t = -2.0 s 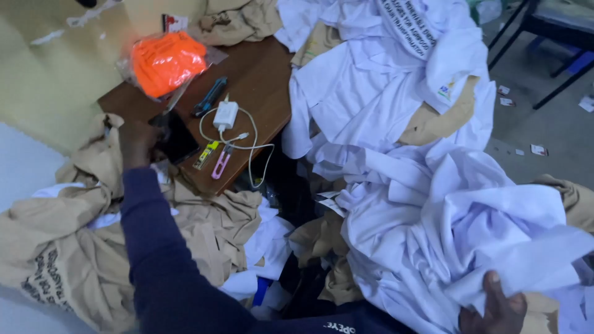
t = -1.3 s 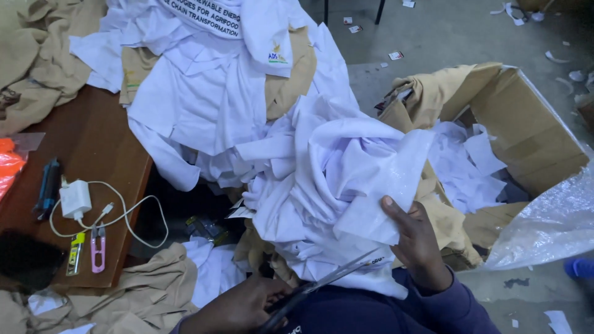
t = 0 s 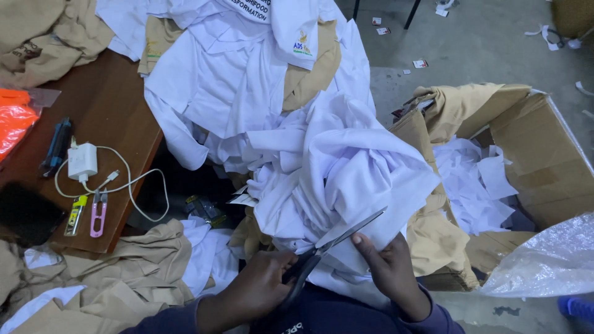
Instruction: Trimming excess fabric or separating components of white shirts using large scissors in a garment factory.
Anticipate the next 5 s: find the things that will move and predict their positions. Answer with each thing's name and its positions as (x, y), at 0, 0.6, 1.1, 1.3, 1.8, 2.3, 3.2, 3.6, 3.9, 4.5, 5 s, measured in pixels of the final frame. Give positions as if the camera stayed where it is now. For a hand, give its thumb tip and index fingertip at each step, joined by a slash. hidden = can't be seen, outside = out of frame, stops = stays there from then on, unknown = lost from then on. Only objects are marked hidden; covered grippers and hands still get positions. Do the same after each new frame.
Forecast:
large black-handled scissors: (317, 251) (347, 234) (335, 171) (350, 143) (369, 103) (280, 116) (303, 187) (359, 192) (335, 189) (322, 253) (345, 233)
white shirt with embroidered logos: (351, 181) (347, 175) (350, 182) (356, 190) (363, 195) (357, 181) (353, 181) (364, 181) (365, 174) (348, 172) (345, 176)
small white backing scrap: hidden hidden (373, 224) (406, 211) (422, 220) hidden hidden hidden hidden hidden hidden
large white backing scrap: hidden hidden hidden hidden hidden hidden hidden hidden hidden (430, 184) (426, 205)
left hand: (304, 280)/(293, 282) (327, 262)/(323, 251) (334, 213)/(330, 201) (338, 189)/(331, 167) (368, 145)/(363, 127) (325, 139)/(313, 135) (341, 214)/(334, 201) (338, 221)/(337, 201) (336, 233)/(329, 213) (300, 277)/(301, 273) (323, 259)/(312, 248)
right hand: (357, 236)/(356, 220) (351, 250)/(350, 239) (358, 255)/(343, 247) (389, 247)/(384, 233) (443, 218)/(434, 237) (483, 175)/(466, 171) (413, 162)/(441, 153) (341, 212)/(343, 207) (363, 198)/(366, 203) (413, 204)/(401, 197) (392, 227)/(381, 219)

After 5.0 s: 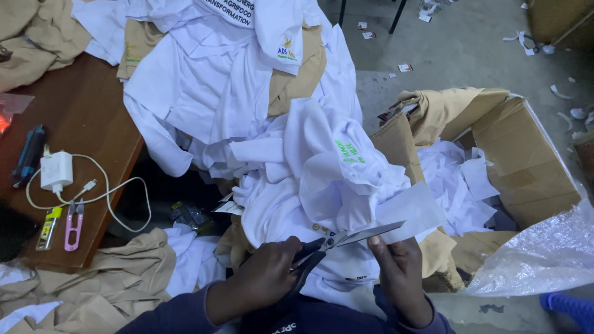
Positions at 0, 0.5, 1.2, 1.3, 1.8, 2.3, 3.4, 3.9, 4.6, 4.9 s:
large black-handled scissors: (330, 242) (331, 241) (295, 248) (299, 251) (317, 247) (334, 245) (312, 247) (289, 223) (281, 201) (293, 210)
white shirt with embroidered logos: (329, 186) (331, 182) (357, 188) (355, 189) (345, 184) (344, 182) (351, 185) (351, 194) (347, 193) (352, 196)
large white backing scrap: (408, 213) (400, 231) (422, 234) (420, 234) (423, 228) (413, 239) (374, 277) (361, 255) (370, 261) (369, 270)
left hand: (309, 270)/(298, 258) (303, 269)/(299, 254) (265, 278)/(265, 252) (269, 275)/(264, 258) (279, 268)/(281, 259) (291, 267)/(303, 243) (267, 254)/(275, 238) (269, 265)/(269, 253) (268, 247)/(267, 238) (281, 254)/(280, 239)
right hand: (376, 236)/(365, 227) (360, 247)/(355, 233) (403, 248)/(400, 259) (396, 256)/(414, 280) (391, 255)/(389, 249) (376, 270)/(371, 264) (398, 236)/(384, 247) (390, 253)/(365, 232) (395, 261)/(390, 248) (393, 259)/(380, 243)

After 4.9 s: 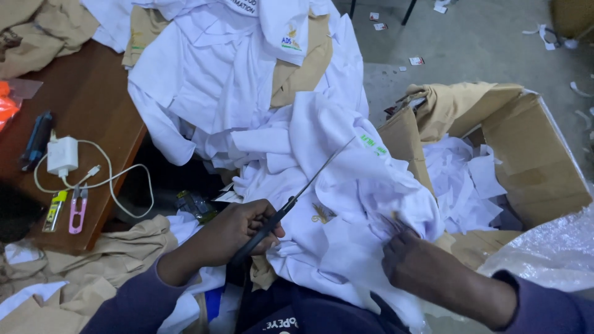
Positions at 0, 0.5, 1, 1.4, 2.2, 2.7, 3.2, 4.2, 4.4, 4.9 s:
large black-handled scissors: (291, 201) (319, 259) (321, 273) (325, 255) (362, 240) (361, 245) (346, 226) (308, 192) (339, 185) (333, 213)
white shirt with embroidered logos: (353, 190) (343, 184) (334, 184) (333, 181) (333, 179) (339, 176) (355, 178) (356, 187) (350, 183) (338, 182)
large white backing scrap: (367, 264) (408, 203) (415, 189) (415, 191) (430, 192) (458, 182) hidden hidden hidden hidden
left hand: (278, 244)/(278, 230) (293, 288)/(289, 275) (291, 292)/(296, 285) (304, 286)/(300, 275) (342, 274)/(342, 258) (342, 270)/(335, 257) (343, 265)/(342, 256) (340, 234)/(332, 209) (345, 244)/(348, 218) (330, 259)/(330, 235)
right hand: (391, 254)/(380, 238) (420, 214)/(386, 190) (418, 238)/(412, 250) (394, 235)/(381, 217) (398, 243)/(377, 239) (446, 227)/(441, 226) (457, 175)/(461, 178) (373, 236)/(367, 230) (360, 243)/(351, 241) (350, 245)/(347, 250)

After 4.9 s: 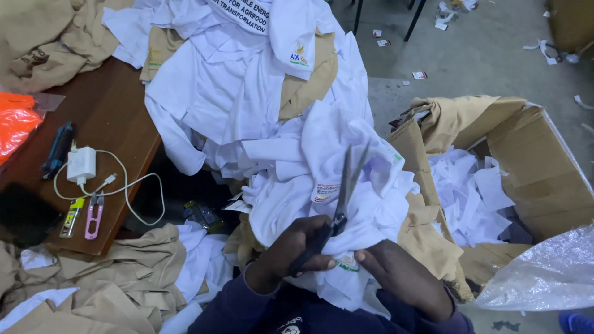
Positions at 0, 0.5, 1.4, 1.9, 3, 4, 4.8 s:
large black-handled scissors: (339, 219) (343, 213) (287, 189) (347, 221) (287, 199) (324, 194) (304, 210)
left hand: (337, 264)/(336, 241) (345, 247)/(333, 232) (312, 221)/(304, 215) (344, 250)/(333, 232) (324, 235)/(308, 224) (344, 245)/(342, 223) (323, 255)/(325, 235)
right hand: (356, 251)/(353, 257) (356, 267)/(354, 265) (376, 282)/(362, 259) (355, 261)/(352, 252) (377, 244)/(367, 210) (338, 153)/(364, 123) (360, 221)/(379, 248)

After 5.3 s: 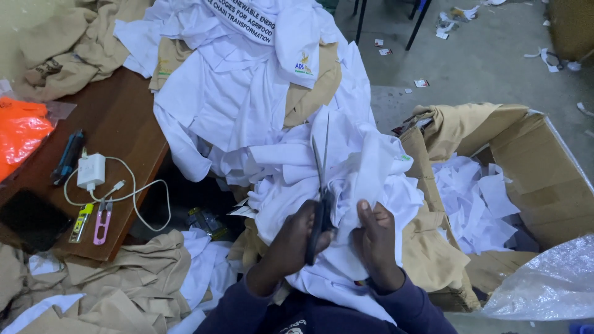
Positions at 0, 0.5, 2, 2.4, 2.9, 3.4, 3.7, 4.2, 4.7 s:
large black-handled scissors: (323, 193) (298, 265) (319, 232) (297, 243) (295, 279) (312, 269) (313, 270) (307, 268) (307, 278)
white shirt with embroidered logos: (348, 195) (341, 196) (331, 189) (340, 194) (335, 202) (326, 209) (331, 202) (344, 203) (341, 207)
left hand: (331, 234)/(328, 213) (283, 311)/(284, 292) (313, 267)/(302, 253) (249, 245)/(252, 240) (273, 300)/(272, 287) (278, 300)/(280, 280) (290, 304)/(285, 281) (271, 284)/(272, 268) (278, 307)/(286, 274)
right hand: (362, 201)/(348, 200) (369, 194)/(360, 219) (340, 239)/(340, 248) (435, 237)/(366, 213) (390, 257)/(399, 232) (365, 271)/(389, 227) (362, 276)/(388, 233) (432, 263)/(386, 244) (387, 258)/(386, 236)

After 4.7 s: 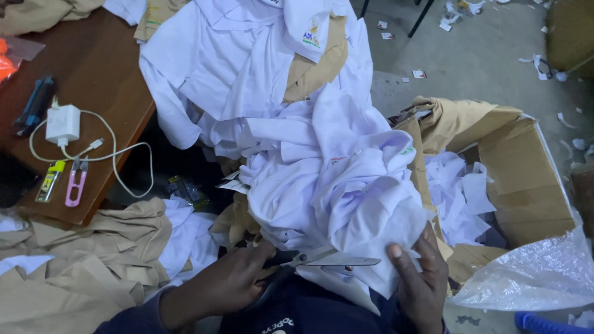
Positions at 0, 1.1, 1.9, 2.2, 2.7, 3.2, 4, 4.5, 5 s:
large black-handled scissors: (302, 258) (302, 249) (300, 257) (344, 174) (365, 221) (359, 198) (322, 255) (288, 263) (303, 252)
white shirt with embroidered logos: (348, 190) (332, 181) (340, 178) (341, 182) (350, 181) (361, 178) (349, 180) (344, 181) (338, 185)
left hand: (269, 285)/(280, 253) (264, 275)/(274, 259) (262, 264)/(277, 248) (340, 226)/(321, 187) (358, 259)/(345, 242) (368, 229)/(357, 212) (308, 290)/(297, 268) (265, 302)/(269, 281) (288, 277)/(273, 269)
right hand: (392, 246)/(391, 224) (346, 255)/(349, 252) (353, 234)/(344, 242) (338, 238)/(326, 230) (382, 231)/(348, 234) (378, 247)/(377, 263) (383, 215)/(381, 224) (369, 216)/(362, 214) (360, 232)/(364, 214)

